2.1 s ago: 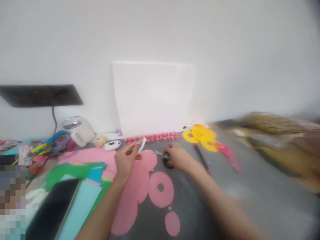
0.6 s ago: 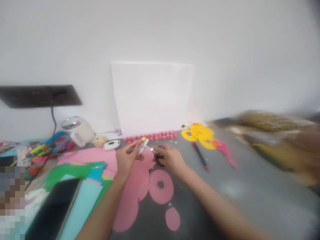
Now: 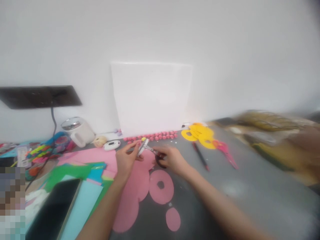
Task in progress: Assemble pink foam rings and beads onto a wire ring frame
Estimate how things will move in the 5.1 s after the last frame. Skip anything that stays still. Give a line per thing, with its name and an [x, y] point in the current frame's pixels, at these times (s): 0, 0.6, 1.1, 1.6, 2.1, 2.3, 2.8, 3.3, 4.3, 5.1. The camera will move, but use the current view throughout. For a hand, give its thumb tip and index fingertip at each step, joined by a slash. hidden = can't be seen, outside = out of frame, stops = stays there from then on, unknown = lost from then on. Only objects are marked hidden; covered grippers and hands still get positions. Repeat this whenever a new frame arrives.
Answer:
black-handled scissors: [157, 154] [158, 155] [162, 155] [159, 159] [159, 160] [159, 160] [161, 162] [160, 162] [162, 162] [171, 167]
thin roll of white tape: [143, 147] [143, 147] [144, 158] stops
small rolled pink rose bead: [138, 143] [138, 144] [140, 147] [143, 146] [146, 147] [147, 147] [149, 151] [150, 150] [148, 149] [141, 144]
left hand: [141, 145]/[139, 142] [141, 144]/[140, 142] [144, 147]/[142, 144] [145, 147]/[145, 143] [147, 149]/[147, 145] [148, 149]/[148, 145] [149, 152]/[152, 149] [151, 151]/[152, 148] [149, 149]/[150, 146] [141, 144]/[141, 141]
right hand: [157, 161]/[151, 150] [156, 160]/[154, 158] [168, 158]/[158, 151] [166, 161]/[156, 156] [168, 163]/[158, 161] [168, 164]/[159, 162] [167, 164]/[161, 160] [166, 160]/[161, 157] [167, 165]/[160, 157] [177, 167]/[171, 160]

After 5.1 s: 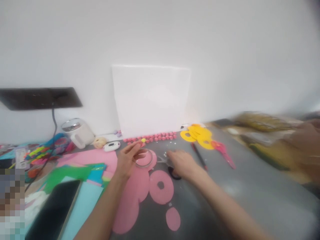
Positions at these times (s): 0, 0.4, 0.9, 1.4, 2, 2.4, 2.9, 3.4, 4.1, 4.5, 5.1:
small rolled pink rose bead: [142, 145] [145, 147] [145, 147] [146, 147] [151, 152] [152, 152] [150, 151] [148, 148] [150, 149] stops
left hand: [141, 145]/[141, 142] [145, 147]/[145, 144] [145, 147]/[145, 144] [145, 147]/[146, 144] [151, 153]/[151, 148] [152, 153]/[152, 150] [150, 151]/[150, 147] [147, 150]/[147, 145] [151, 151]/[151, 146] stops
right hand: [177, 167]/[170, 160] [154, 156]/[154, 158] [154, 154]/[153, 156] [155, 152]/[155, 154] [156, 155]/[157, 156] [156, 155]/[157, 155] [155, 151]/[158, 151] [152, 150]/[149, 149] [151, 149]/[151, 150] [152, 149]/[152, 150] [152, 149]/[154, 150]

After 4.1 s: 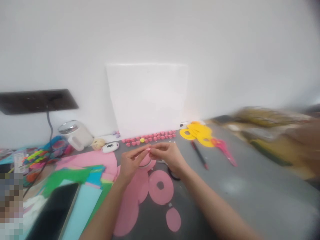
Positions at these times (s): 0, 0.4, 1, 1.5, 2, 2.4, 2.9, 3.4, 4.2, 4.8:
black-handled scissors: [171, 171] [171, 171] [171, 171] [171, 171] [171, 171] [171, 171] [171, 171] [171, 171] [172, 162] [139, 172]
small rolled pink rose bead: [148, 150] [149, 151] [150, 151] [149, 151] [149, 151] [136, 143] [132, 143] [134, 143] [140, 148] [138, 147]
left hand: [149, 151]/[149, 147] [149, 152]/[150, 147] [149, 153]/[150, 148] [150, 153]/[151, 148] [149, 152]/[149, 147] [136, 144]/[135, 140] [130, 142]/[129, 139] [134, 144]/[134, 141] [141, 148]/[142, 147] [138, 146]/[138, 145]
right hand: [149, 150]/[149, 150] [149, 149]/[150, 151] [150, 150]/[152, 150] [154, 153]/[152, 151] [153, 150]/[153, 150] [155, 170]/[154, 171] [143, 162]/[140, 165] unknown

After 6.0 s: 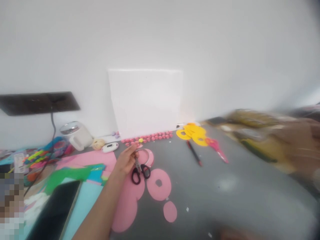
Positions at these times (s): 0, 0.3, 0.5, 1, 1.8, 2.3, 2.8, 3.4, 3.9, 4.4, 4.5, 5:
black-handled scissors: [139, 169] [139, 169] [140, 169] [138, 168] [177, 159] stops
pink spiral-cut ring: [159, 185] [159, 185] [159, 185] [159, 185] [159, 185] [159, 185] [159, 185] [165, 189] [163, 161] [158, 161] stops
pink spiral-cut ring: hidden hidden hidden hidden hidden hidden hidden [166, 196] [163, 162] [159, 163] stops

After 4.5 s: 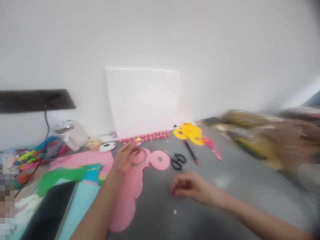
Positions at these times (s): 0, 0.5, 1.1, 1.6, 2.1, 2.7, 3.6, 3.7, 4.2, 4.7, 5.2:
left hand: [135, 143]/[136, 142] [140, 144]/[141, 143] [138, 144]/[140, 144] [138, 145]/[139, 143] [139, 146]/[140, 145] [139, 146]/[140, 145] [140, 147]/[140, 145] [140, 147]/[140, 145] [142, 148]/[142, 147] [141, 147]/[140, 147] [140, 145]/[141, 145]
right hand: [177, 196]/[175, 192] [153, 140]/[152, 146] [146, 145]/[141, 146] [145, 148]/[141, 148] [145, 147]/[140, 148] [146, 146]/[143, 149] [146, 146]/[143, 149] [146, 146]/[143, 148] [146, 146]/[142, 147] [143, 150]/[140, 147] [143, 149]/[141, 144]

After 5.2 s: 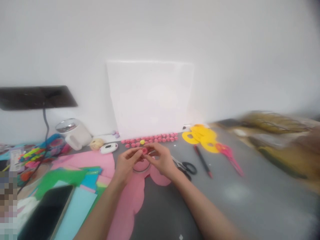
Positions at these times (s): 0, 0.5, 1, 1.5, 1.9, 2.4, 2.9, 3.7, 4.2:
small rolled pink rose bead: [145, 151] [148, 147] [173, 142] stops
pink spiral-cut ring: [161, 173] [161, 173] [161, 173] [161, 173] [161, 173] [161, 174] [158, 174] [144, 150] [141, 152]
left hand: [143, 151]/[144, 149] [142, 149]/[141, 149] [140, 151]/[138, 151] [140, 152]/[142, 151] [144, 155]/[145, 156] [141, 154]/[144, 155] [144, 154]/[146, 158] [132, 145]/[142, 145] [140, 149]/[140, 147]
right hand: [145, 155]/[143, 149] [150, 150]/[148, 146] [170, 143]/[170, 142] [169, 145]/[170, 143] [178, 162]/[177, 157] [165, 169]/[161, 159] [162, 164]/[161, 162] [149, 150]/[149, 149] [150, 147]/[148, 141]

